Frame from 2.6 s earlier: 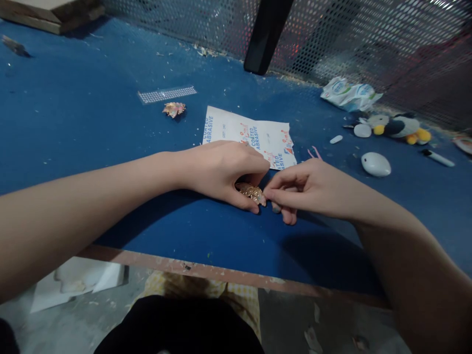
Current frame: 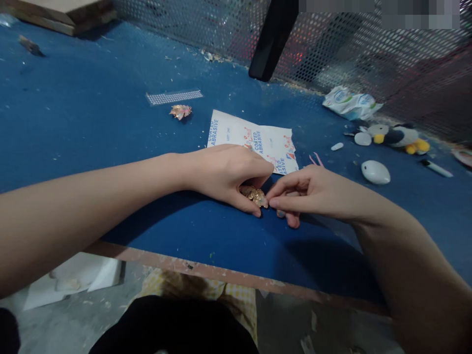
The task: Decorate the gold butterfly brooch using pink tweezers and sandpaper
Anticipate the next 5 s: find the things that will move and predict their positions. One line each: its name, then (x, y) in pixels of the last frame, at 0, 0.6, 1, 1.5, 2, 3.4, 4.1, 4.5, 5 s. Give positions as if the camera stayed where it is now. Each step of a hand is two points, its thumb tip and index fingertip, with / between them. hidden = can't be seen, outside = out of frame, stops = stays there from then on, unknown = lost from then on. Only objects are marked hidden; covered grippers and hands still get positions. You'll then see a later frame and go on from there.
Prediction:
gold butterfly brooch: (255, 196) (257, 198) (259, 200) (259, 201) (259, 200) (259, 200) (258, 201) (261, 211) (261, 211)
left hand: (258, 214)/(251, 192) (253, 215)/(255, 196) (249, 205)/(255, 198) (247, 205)/(253, 198) (244, 200)/(256, 200) (248, 203)/(255, 201) (243, 203)/(255, 201) (270, 161)/(268, 162) (248, 149)/(246, 151)
right hand: (266, 209)/(265, 210) (269, 212)/(270, 212) (274, 207)/(273, 210) (283, 205)/(281, 207) (278, 200)/(275, 206) (271, 204)/(275, 210) (272, 200)/(277, 208) (303, 150)/(300, 142) (307, 138)/(297, 138)

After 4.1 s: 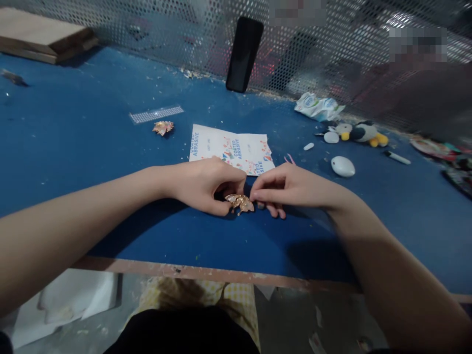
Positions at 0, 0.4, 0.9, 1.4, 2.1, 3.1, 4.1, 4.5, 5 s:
left hand: (225, 205)/(235, 203) (242, 166)/(243, 167) (226, 156)/(226, 158) (234, 163)/(232, 162) (234, 155)/(231, 157) (220, 166)/(236, 171) (221, 152)/(229, 164) (219, 153)/(228, 164) (225, 163)/(228, 170)
right hand: (250, 200)/(255, 207) (273, 154)/(269, 147) (275, 143)/(268, 143) (272, 147)/(266, 148) (262, 161)/(257, 164) (260, 170)/(247, 167) (259, 172)/(241, 164) (255, 176)/(237, 168) (260, 172)/(244, 165)

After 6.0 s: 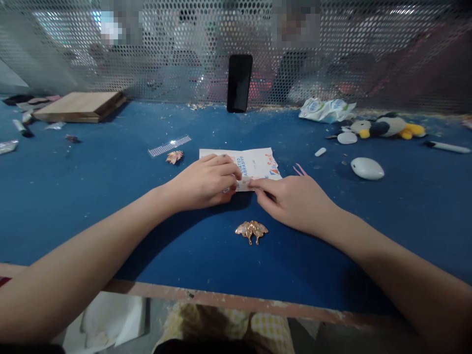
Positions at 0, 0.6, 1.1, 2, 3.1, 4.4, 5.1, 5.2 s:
small translucent decoration piece: (243, 183) (243, 183) (243, 183) (243, 183) (243, 183) (253, 184) stops
left hand: (235, 189)/(233, 189) (232, 189)/(234, 189) (231, 190)/(232, 193) (233, 192)/(230, 192) (231, 185)/(232, 188) (250, 185)/(251, 183) (246, 185)/(247, 188) (248, 185)/(251, 186)

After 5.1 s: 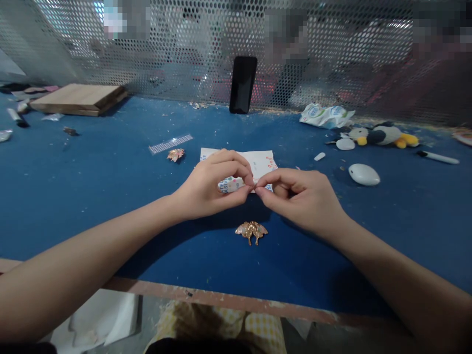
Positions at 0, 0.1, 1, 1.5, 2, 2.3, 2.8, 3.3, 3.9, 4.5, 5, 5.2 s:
small translucent decoration piece: (255, 187) (255, 186) (254, 188) (254, 189) (253, 190) (255, 192) (254, 192) (252, 189) (251, 187) (251, 181) stops
left hand: (249, 185)/(249, 188) (250, 186)/(253, 187) (246, 186)/(249, 189) (247, 191)/(248, 192) (245, 195)/(247, 197) (248, 195)/(249, 198) (248, 196)/(250, 199) (246, 191)/(245, 194) (246, 189)/(246, 192) (248, 180)/(246, 184) (252, 182)/(247, 186) (245, 178)/(241, 185)
right hand: (258, 191)/(257, 195) (258, 189)/(257, 194) (258, 189)/(258, 194) (260, 192)/(258, 195) (257, 194)/(256, 197) (258, 197)/(258, 201) (256, 198)/(255, 201) (255, 192)/(257, 194) (255, 191)/(255, 192) (259, 182)/(256, 184) (257, 186)/(252, 190) (256, 181)/(254, 184)

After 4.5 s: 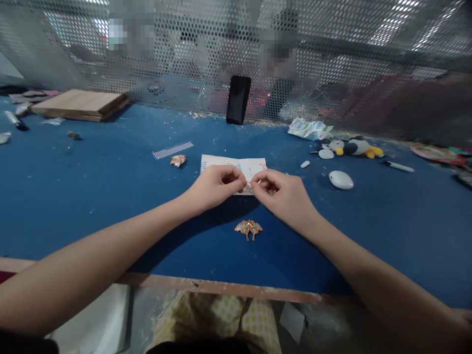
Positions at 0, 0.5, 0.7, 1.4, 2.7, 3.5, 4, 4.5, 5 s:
pink tweezers: (285, 175) (285, 175) (285, 175) hidden hidden hidden hidden hidden (295, 186)
small translucent decoration piece: (249, 184) (249, 184) (247, 183) (251, 187) (256, 186) (259, 190) (255, 192) hidden hidden
left hand: (246, 183)/(245, 187) (250, 184)/(245, 188) (243, 182)/(240, 187) (247, 188)/(249, 188) (250, 186)/(252, 187) (253, 191)/(255, 189) (250, 192)/(250, 192) (244, 192)/(246, 193) (249, 188)/(246, 190)
right hand: (255, 185)/(253, 187) (253, 188)/(249, 192) (253, 184)/(251, 187) (251, 188)/(249, 193) (258, 189)/(257, 191) (261, 190)/(260, 195) (258, 193)/(257, 197) (269, 182)/(271, 184) (290, 179)/(303, 188)

